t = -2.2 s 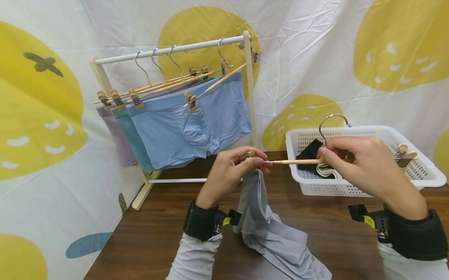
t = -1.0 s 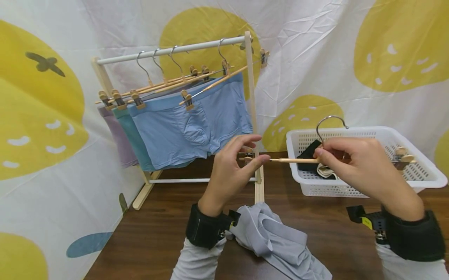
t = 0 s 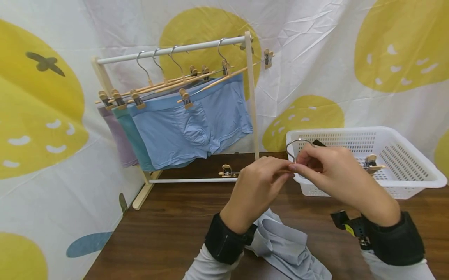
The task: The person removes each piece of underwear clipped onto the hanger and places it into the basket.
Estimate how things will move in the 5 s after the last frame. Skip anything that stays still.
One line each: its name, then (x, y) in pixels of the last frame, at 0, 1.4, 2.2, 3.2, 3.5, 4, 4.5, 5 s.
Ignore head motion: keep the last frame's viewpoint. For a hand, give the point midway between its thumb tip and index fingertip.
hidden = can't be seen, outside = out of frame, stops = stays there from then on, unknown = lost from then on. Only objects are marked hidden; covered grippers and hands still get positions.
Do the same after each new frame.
gray underwear: (282, 244) (282, 244) (258, 241) (274, 249) (268, 204) (297, 151) (332, 148) (332, 166)
wooden clip hanger: (296, 170) (250, 152) (250, 152) (250, 153) (246, 150) (242, 147) stops
left hand: (285, 167) (245, 151) (245, 152) (245, 152) (242, 150) stops
right hand: (287, 166) (250, 191) (248, 234) (257, 222) (263, 187) (304, 141) (336, 135) (334, 139)

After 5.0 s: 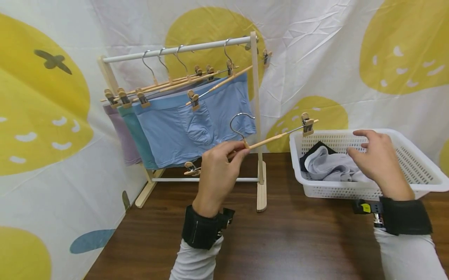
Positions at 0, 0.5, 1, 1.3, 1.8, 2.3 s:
wooden clip hanger: (248, 147) (254, 146) (240, 124) (214, 100) (172, 82) hidden
left hand: (244, 147) (249, 146) (237, 126) (212, 103) (174, 85) unknown

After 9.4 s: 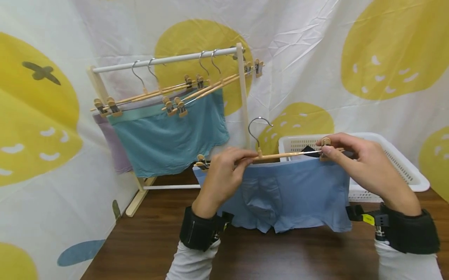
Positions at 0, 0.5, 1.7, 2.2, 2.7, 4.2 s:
light blue underwear: (274, 193) (273, 195) (253, 223) (251, 223) (253, 225) (255, 213)
wooden clip hanger: (260, 157) (257, 160) (258, 162) (259, 163) (268, 168) (309, 161)
left hand: (251, 156) (248, 160) (248, 161) (249, 162) (256, 166) (237, 148)
right hand: (310, 148) (307, 149) (310, 153) (302, 146) (276, 158) (297, 160)

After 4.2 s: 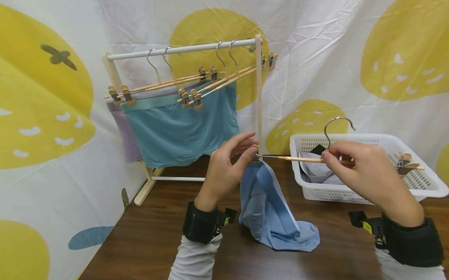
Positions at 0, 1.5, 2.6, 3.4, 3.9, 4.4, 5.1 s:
light blue underwear: (270, 210) (270, 231) (270, 231) (270, 231) (270, 231) (270, 231) (250, 231)
wooden clip hanger: (328, 160) (327, 162) (308, 169) (282, 166) (259, 154) (252, 151) (253, 152)
left hand: (252, 143) (256, 157) (281, 160) (274, 162) (255, 152) (248, 150) (248, 150)
right hand: (314, 158) (314, 159) (294, 166) (287, 168) (269, 174) (247, 203) (244, 233)

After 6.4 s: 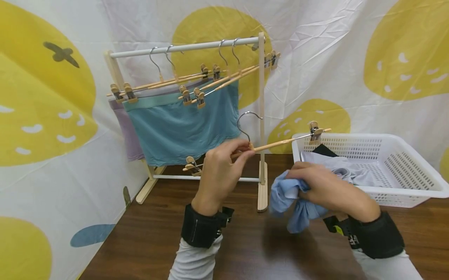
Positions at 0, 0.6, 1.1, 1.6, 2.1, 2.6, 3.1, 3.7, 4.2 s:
light blue underwear: (296, 201) (339, 155) (360, 158) (335, 174) stops
wooden clip hanger: (253, 149) (250, 149) (253, 150) (254, 151) (248, 150) (218, 133) (187, 100) (164, 91) hidden
left hand: (248, 149) (246, 147) (248, 149) (249, 150) (243, 147) (217, 131) (187, 101) (166, 91) unknown
right hand: (281, 185) (336, 141) (354, 145) (336, 150) (327, 160) stops

